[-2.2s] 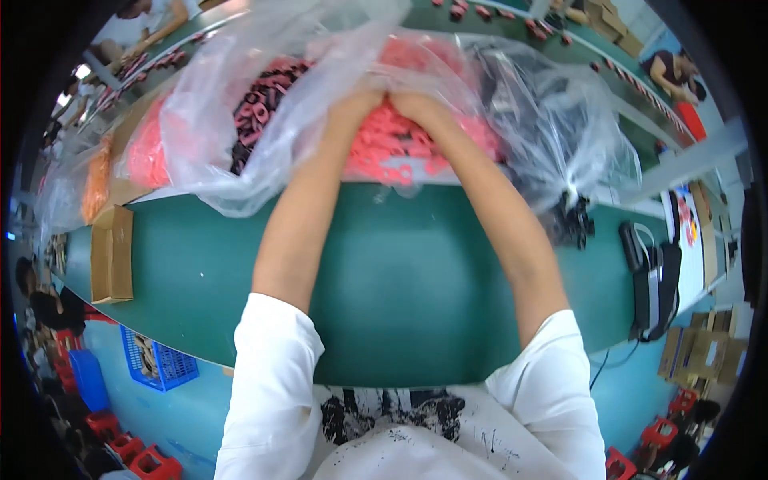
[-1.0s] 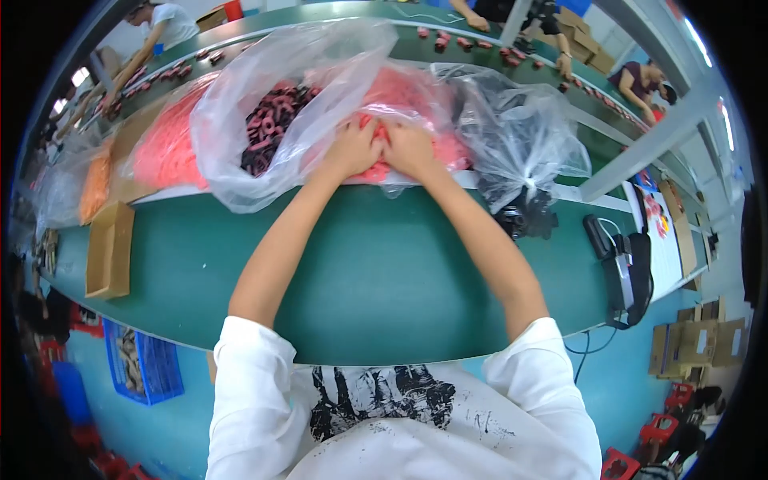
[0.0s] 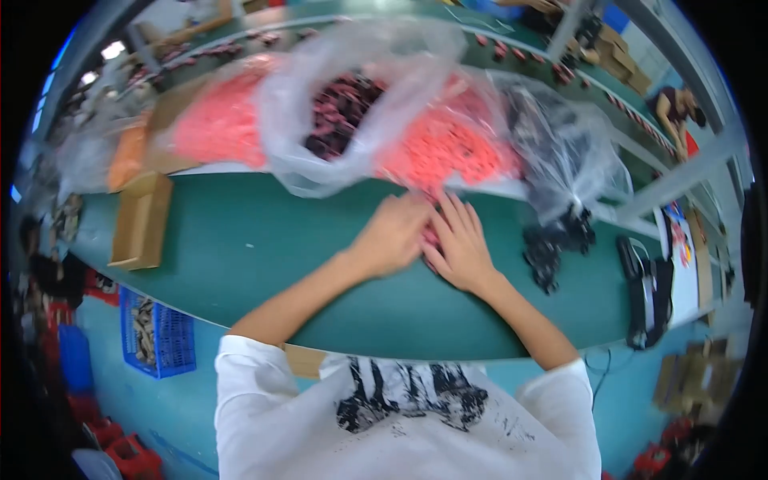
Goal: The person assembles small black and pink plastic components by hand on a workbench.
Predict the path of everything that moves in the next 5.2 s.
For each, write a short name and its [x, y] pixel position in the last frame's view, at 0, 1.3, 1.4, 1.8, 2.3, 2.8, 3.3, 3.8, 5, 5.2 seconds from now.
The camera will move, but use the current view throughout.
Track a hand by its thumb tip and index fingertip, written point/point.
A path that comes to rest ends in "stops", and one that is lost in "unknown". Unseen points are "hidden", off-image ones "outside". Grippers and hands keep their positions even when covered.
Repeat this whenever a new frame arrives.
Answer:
handful of pink plastic frames: [430, 235] [443, 246] [445, 254] [437, 251] [433, 258] [425, 257] stops
pink oval plastic frame: hidden hidden hidden hidden [447, 317] [447, 351] [422, 334] stops
left hand: [420, 237]/[430, 210] [417, 248]/[420, 227] [437, 250]/[439, 221] [433, 274]/[437, 228] [399, 301]/[414, 253] [422, 351]/[440, 321] [407, 352]/[426, 342] [380, 289]/[382, 279] [402, 330]/[404, 322] [401, 315]/[399, 306]
right hand: [430, 245]/[435, 203] [448, 285]/[453, 241] [453, 258]/[462, 216] [452, 264]/[457, 223] [458, 311]/[465, 264] [470, 310]/[471, 299] [467, 319]/[469, 310] [431, 294]/[433, 286] [433, 283]/[429, 272] [433, 280]/[427, 267]

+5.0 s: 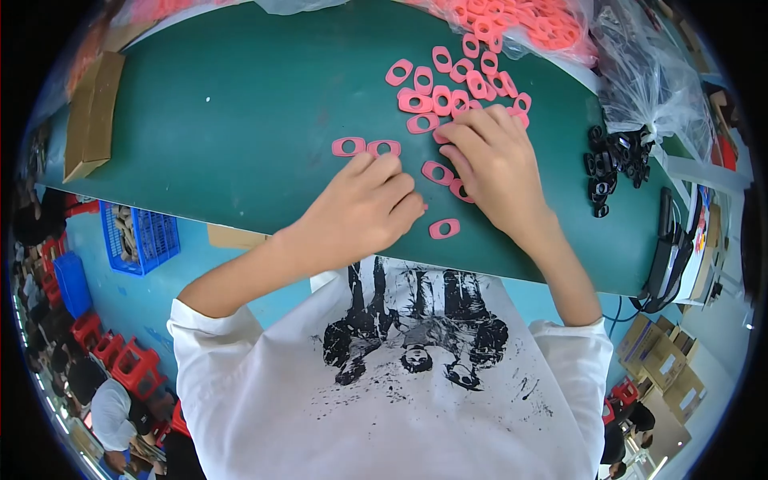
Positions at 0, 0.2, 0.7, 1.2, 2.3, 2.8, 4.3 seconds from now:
left hand: [402, 210]/[407, 201] [404, 189]/[402, 178] [372, 137]/[375, 120] [394, 93]/[406, 72] [458, 169]/[466, 159] [457, 140]/[464, 128] [387, 58]/[386, 48]
right hand: [453, 151]/[451, 135] [454, 147]/[449, 128] [444, 117]/[453, 103] [450, 89]/[449, 77] [505, 198]/[512, 175] [528, 181]/[529, 169] [513, 103]/[522, 93]

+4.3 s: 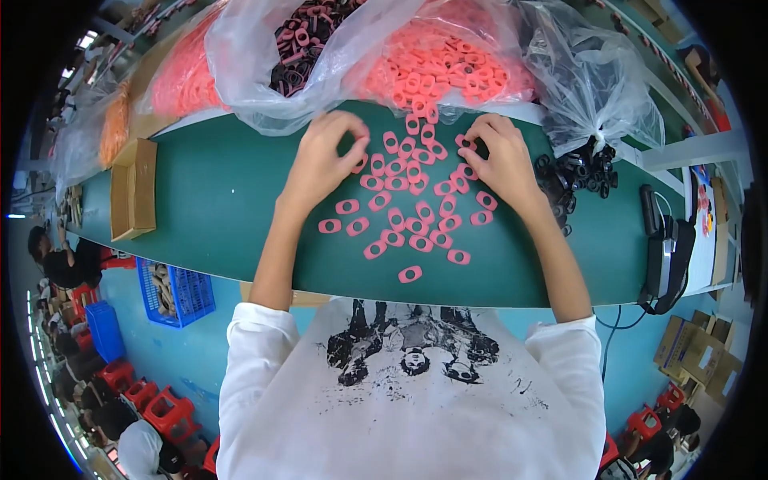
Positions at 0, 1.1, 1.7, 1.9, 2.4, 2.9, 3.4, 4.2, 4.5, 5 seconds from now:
left hand: [363, 143]/[361, 136] [412, 175]/[408, 169] [410, 142]/[409, 133] [412, 132]/[410, 124] [389, 135]/[390, 125] [407, 129]/[405, 117] [381, 164]/[386, 124] [430, 198]/[446, 181] [438, 200]/[443, 192] [431, 183]/[437, 167]
right hand: [465, 154]/[469, 143] [444, 166]/[440, 156] [449, 144]/[445, 129] [484, 131]/[481, 119] [550, 180]/[551, 173] [440, 123]/[444, 102] [482, 128]/[481, 113] [466, 238]/[468, 230] [472, 258]/[472, 250] [458, 215]/[467, 172]

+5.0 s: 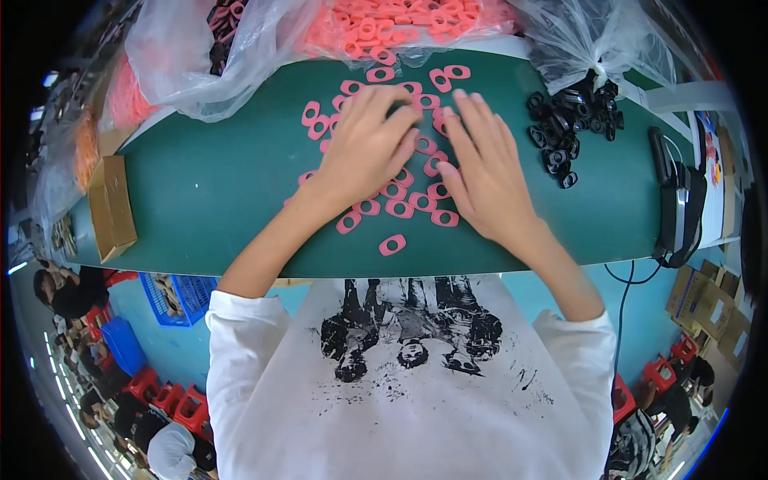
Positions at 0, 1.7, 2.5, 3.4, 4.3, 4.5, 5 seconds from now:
handful of pink plastic frames: [402, 150] [384, 141] [376, 144] stops
black plastic shell: hidden hidden [553, 204] [460, 211] [437, 203] [440, 203] [444, 203]
black plastic shell: hidden hidden hidden [398, 239] [373, 232] [376, 233] [361, 232]
left hand: [407, 137]/[411, 117] [411, 205]/[396, 140] [527, 147]/[537, 139] [400, 258]/[394, 232] [367, 244]/[351, 255] [355, 246]/[353, 241] [360, 247]/[355, 228]
right hand: [443, 171]/[447, 119] [403, 173]/[406, 115] [542, 189]/[547, 177] [464, 218]/[472, 204] [448, 213]/[450, 205] [453, 213]/[456, 203] [466, 210]/[467, 203]

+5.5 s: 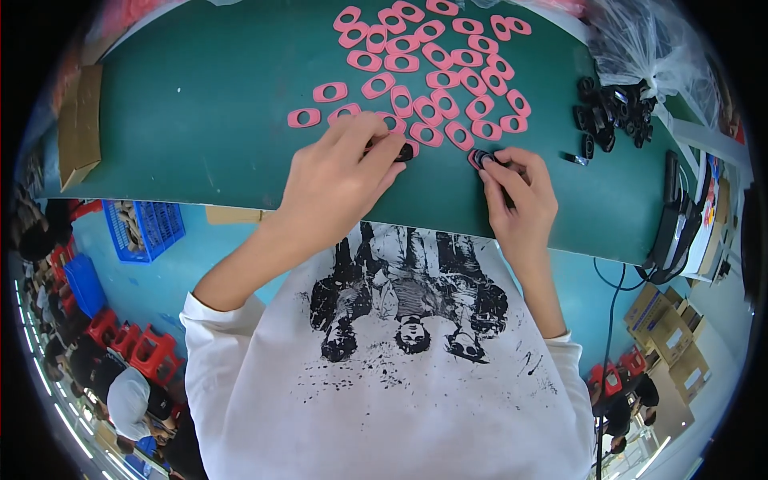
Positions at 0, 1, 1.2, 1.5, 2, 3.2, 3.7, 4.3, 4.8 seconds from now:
black plastic shell: [484, 158] [490, 174] stops
black plastic shell: [403, 152] [414, 171] [413, 170] [397, 165] [411, 171] [414, 171] [414, 171] [414, 171] hidden
black plastic shell: [575, 158] [571, 158] [567, 167] [566, 177] [520, 126] [526, 162] stops
black plastic shell: [588, 145] [588, 145] [588, 145] [588, 145] [588, 145] [566, 144] [485, 135] [503, 133] [516, 142]
left hand: [392, 167]/[395, 142] [396, 184]/[402, 164] [394, 186]/[399, 165] [392, 184]/[397, 168] [398, 186]/[405, 164] [503, 94]/[508, 86] [467, 88]/[473, 75] [563, 96]/[565, 88] [460, 124]/[469, 115]
right hand: [487, 172]/[488, 161] [565, 169]/[568, 154] [567, 166]/[570, 154] [578, 187]/[588, 164] [529, 143]/[532, 128] [555, 149]/[565, 145] [481, 151]/[486, 142] [496, 149]/[502, 142] [594, 150]/[598, 147]

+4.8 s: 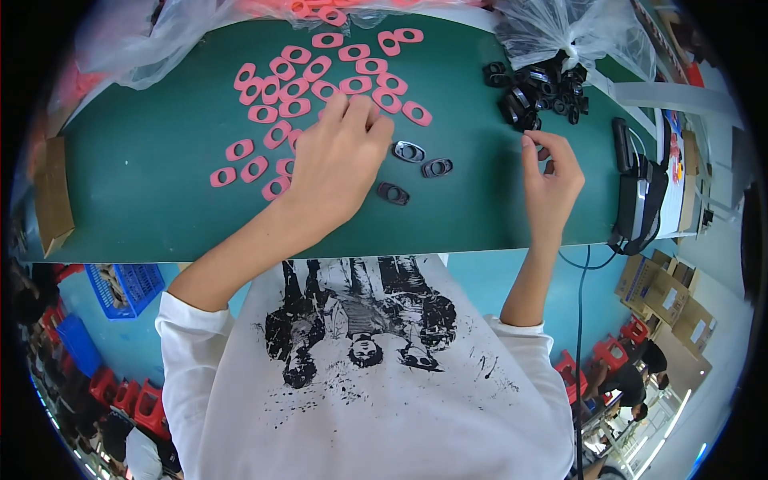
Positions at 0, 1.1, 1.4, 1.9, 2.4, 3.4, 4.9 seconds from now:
black plastic shell: hidden [472, 109] [464, 120] [462, 119] [450, 121] [424, 110] [449, 126]
left hand: [371, 147]/[376, 136] [364, 154]/[378, 138] [384, 161]/[386, 145] [377, 166]/[393, 145] [365, 163]/[381, 148] [377, 166]/[385, 157] [367, 160]/[381, 147]
right hand: [521, 137]/[525, 133] [475, 113]/[477, 106] [486, 120]/[491, 102] [461, 135]/[460, 102] [471, 135]/[461, 102] [429, 125]/[430, 110] [500, 152]/[501, 129]

